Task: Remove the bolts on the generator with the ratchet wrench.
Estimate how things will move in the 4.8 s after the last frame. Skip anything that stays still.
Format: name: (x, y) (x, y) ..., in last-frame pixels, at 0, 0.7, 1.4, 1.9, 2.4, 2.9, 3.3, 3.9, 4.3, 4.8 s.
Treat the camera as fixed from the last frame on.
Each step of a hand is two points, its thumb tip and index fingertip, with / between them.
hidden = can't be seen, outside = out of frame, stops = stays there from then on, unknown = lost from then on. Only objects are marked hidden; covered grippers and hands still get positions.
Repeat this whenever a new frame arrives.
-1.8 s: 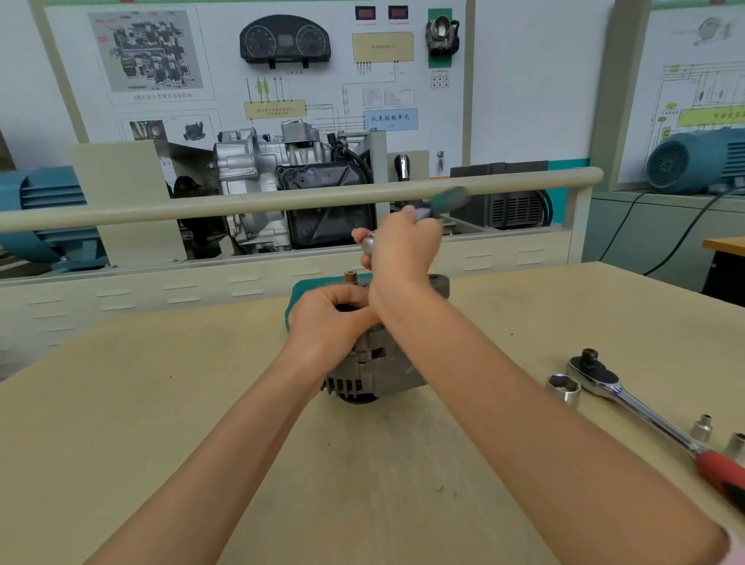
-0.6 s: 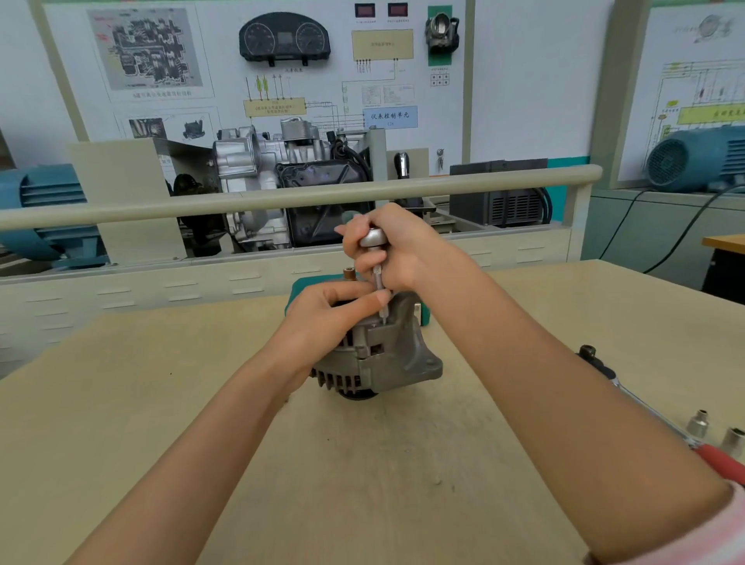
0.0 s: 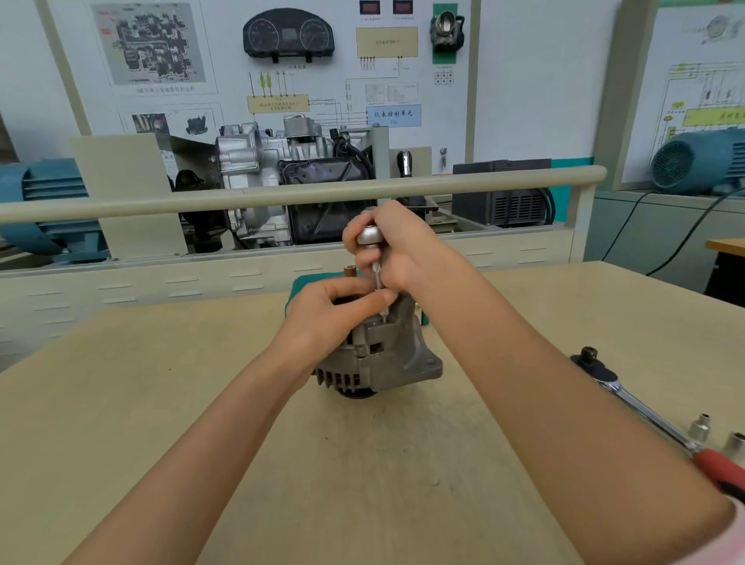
small ratchet wrench with green handle: (370, 234) (366, 234) (371, 232) (398, 222) (386, 228) (351, 237) (384, 231) (380, 232) (391, 229) (377, 231)
right hand: (364, 234)/(350, 202) (348, 229)/(326, 217) (346, 221)/(318, 223) (399, 214)/(386, 208) (395, 222)/(384, 214) (350, 232)/(340, 222) (393, 229)/(382, 214) (368, 233)/(360, 217) (398, 223)/(386, 210) (352, 227)/(329, 217)

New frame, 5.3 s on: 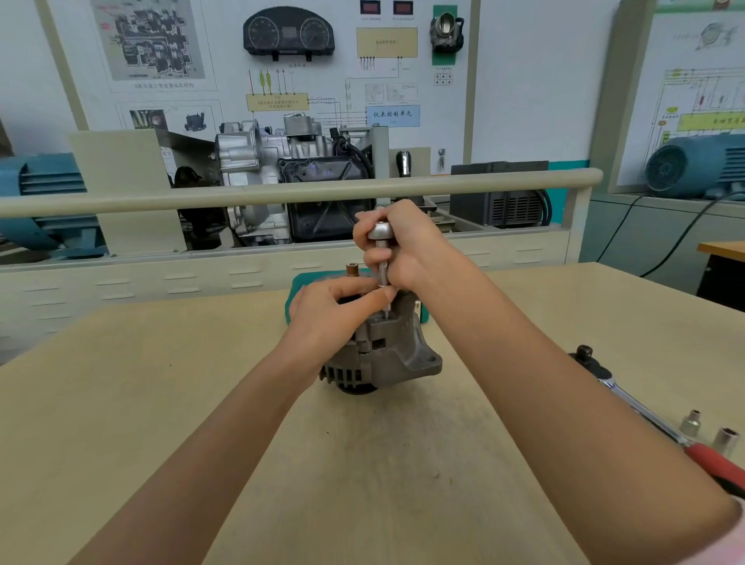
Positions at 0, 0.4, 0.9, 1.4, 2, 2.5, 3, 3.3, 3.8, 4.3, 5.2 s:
small ratchet wrench with green handle: (381, 231) (404, 221) (373, 230) (367, 228) (381, 228) (371, 229) (400, 221) (373, 229) (377, 228) (406, 219) (379, 227)
left hand: (393, 287)/(393, 279) (390, 292)/(391, 286) (394, 292)/(396, 288) (394, 291)/(397, 293) (393, 289)/(397, 284) (396, 288)/(393, 292) (396, 292)/(394, 290) (392, 293)/(397, 290) (397, 288)/(392, 290) (395, 292)/(395, 286) (394, 292)/(399, 283)
right hand: (376, 230)/(359, 203) (402, 218)/(388, 208) (352, 219)/(329, 209) (340, 227)/(315, 223) (360, 223)/(345, 211) (369, 222)/(353, 204) (395, 214)/(390, 208) (346, 222)/(326, 215) (379, 222)/(369, 211) (404, 210)/(394, 206) (359, 220)/(335, 210)

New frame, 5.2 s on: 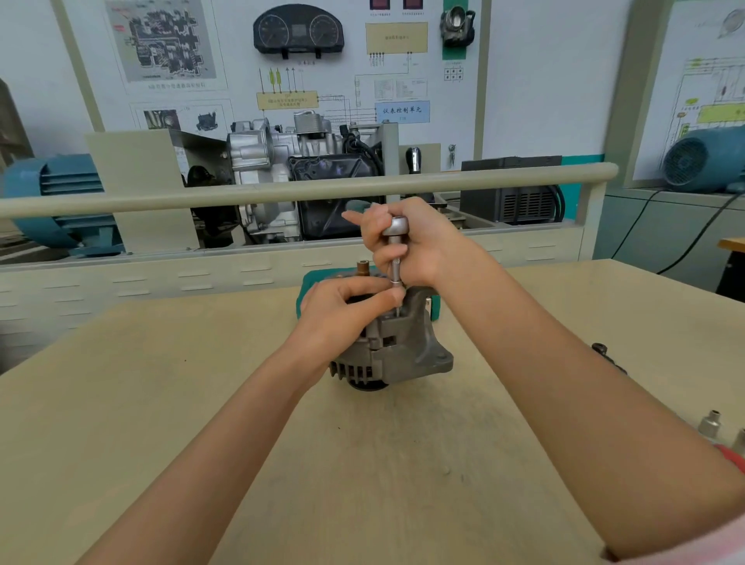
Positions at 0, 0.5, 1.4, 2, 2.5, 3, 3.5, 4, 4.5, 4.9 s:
small ratchet wrench with green handle: (390, 224) (398, 225) (423, 208) (393, 225) (379, 223) (382, 223) (386, 222) (386, 222) (430, 210) (376, 223)
left hand: (405, 288)/(409, 280) (406, 289)/(407, 285) (391, 295)/(402, 288) (405, 290)/(403, 280) (402, 286)/(406, 283) (407, 282)/(406, 286) (409, 289)/(405, 284) (410, 285)/(407, 285) (391, 298)/(399, 293) (409, 287)/(407, 289)
right hand: (369, 217)/(346, 207) (407, 217)/(397, 209) (408, 204)/(396, 202) (370, 219)/(362, 207) (353, 223)/(333, 214) (381, 226)/(371, 211) (368, 218)/(355, 206) (384, 226)/(374, 211) (414, 208)/(405, 199) (361, 219)/(346, 199)

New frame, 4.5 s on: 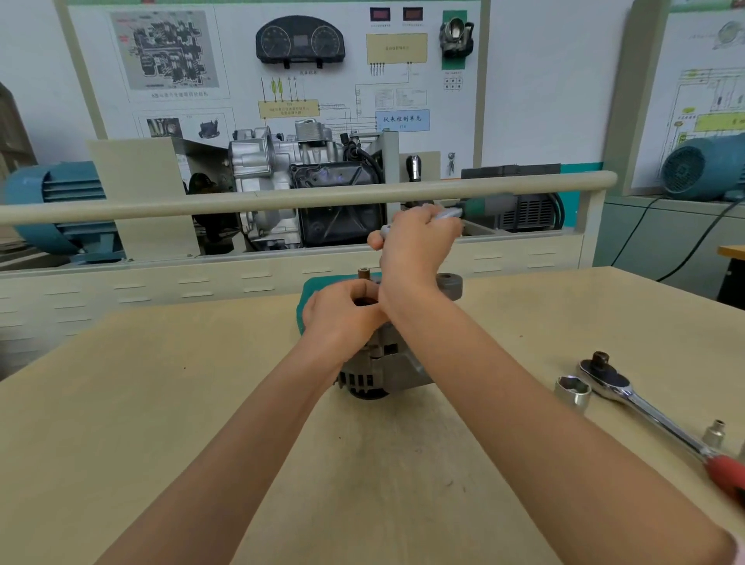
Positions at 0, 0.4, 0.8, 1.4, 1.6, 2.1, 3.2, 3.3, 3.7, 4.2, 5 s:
small ratchet wrench with green handle: (431, 219) (377, 232) (385, 230) (393, 228) (383, 229) (393, 230) (381, 232) (411, 216) (384, 230) stops
left hand: (392, 307)/(400, 301) (410, 296)/(408, 297) (409, 295)/(408, 293) (400, 297)/(403, 296) (407, 291)/(409, 293) (408, 294)/(407, 293) (410, 295)/(404, 298) (400, 298)/(402, 296) (408, 292)/(409, 289) stops
right hand: (415, 216)/(406, 208) (362, 228)/(347, 207) (384, 233)/(375, 221) (397, 229)/(386, 218) (374, 231)/(368, 218) (396, 226)/(382, 213) (371, 224)/(356, 213) (397, 218)/(393, 210) (356, 226)/(339, 217) (371, 228)/(359, 214) (361, 223)/(341, 216)

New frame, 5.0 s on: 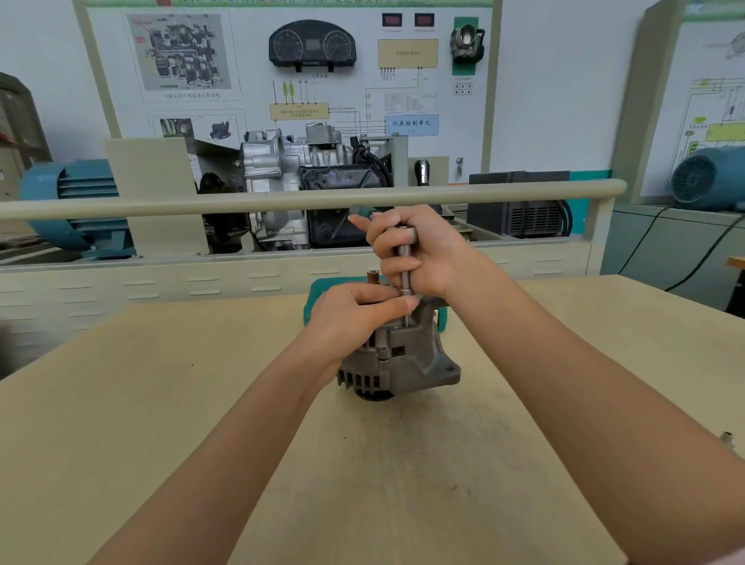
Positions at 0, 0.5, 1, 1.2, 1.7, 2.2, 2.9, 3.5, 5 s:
small ratchet wrench with green handle: (399, 232) (400, 229) (421, 217) (401, 230) (423, 225) (432, 221) (441, 224) (429, 221) (395, 232)
left hand: (419, 296)/(415, 293) (422, 297)/(417, 292) (407, 302)/(410, 298) (419, 296)/(416, 293) (414, 299)/(411, 299) (406, 302)/(405, 295) (401, 304)/(408, 302) (410, 303)/(413, 300) (419, 297)/(418, 297)
right hand: (372, 225)/(353, 218) (391, 236)/(385, 219) (401, 229)/(396, 216) (399, 233)/(389, 220) (421, 226)/(408, 212) (420, 221)/(406, 215) (430, 221)/(420, 215) (418, 220)/(403, 216) (375, 227)/(358, 221)

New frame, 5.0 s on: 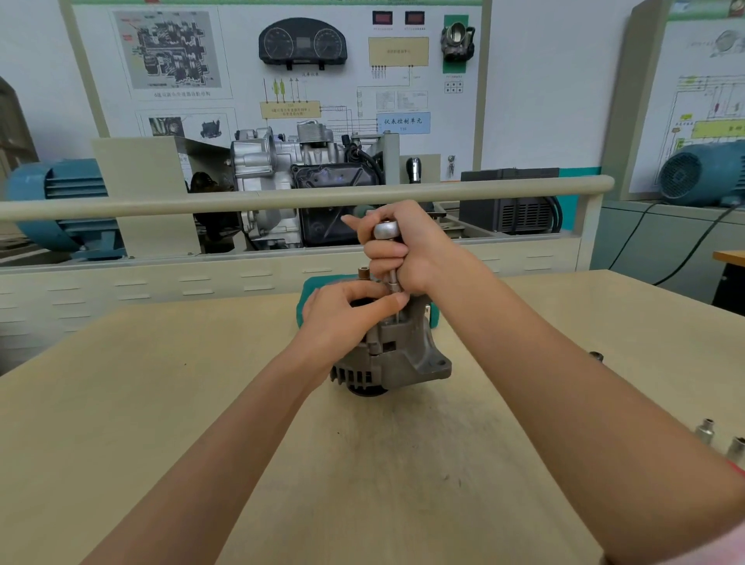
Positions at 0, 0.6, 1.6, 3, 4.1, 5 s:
small ratchet wrench with green handle: (384, 228) (384, 227) (393, 226) (390, 227) (423, 219) (392, 225)
left hand: (409, 292)/(408, 292) (407, 294)/(405, 286) (408, 292)/(406, 295) (404, 293)/(403, 286) (397, 301)/(400, 301) (401, 295)/(404, 287)
right hand: (365, 224)/(348, 218) (374, 224)/(360, 215) (393, 225)/(383, 216) (388, 226)/(378, 217) (417, 219)/(404, 210) (386, 226)/(380, 214)

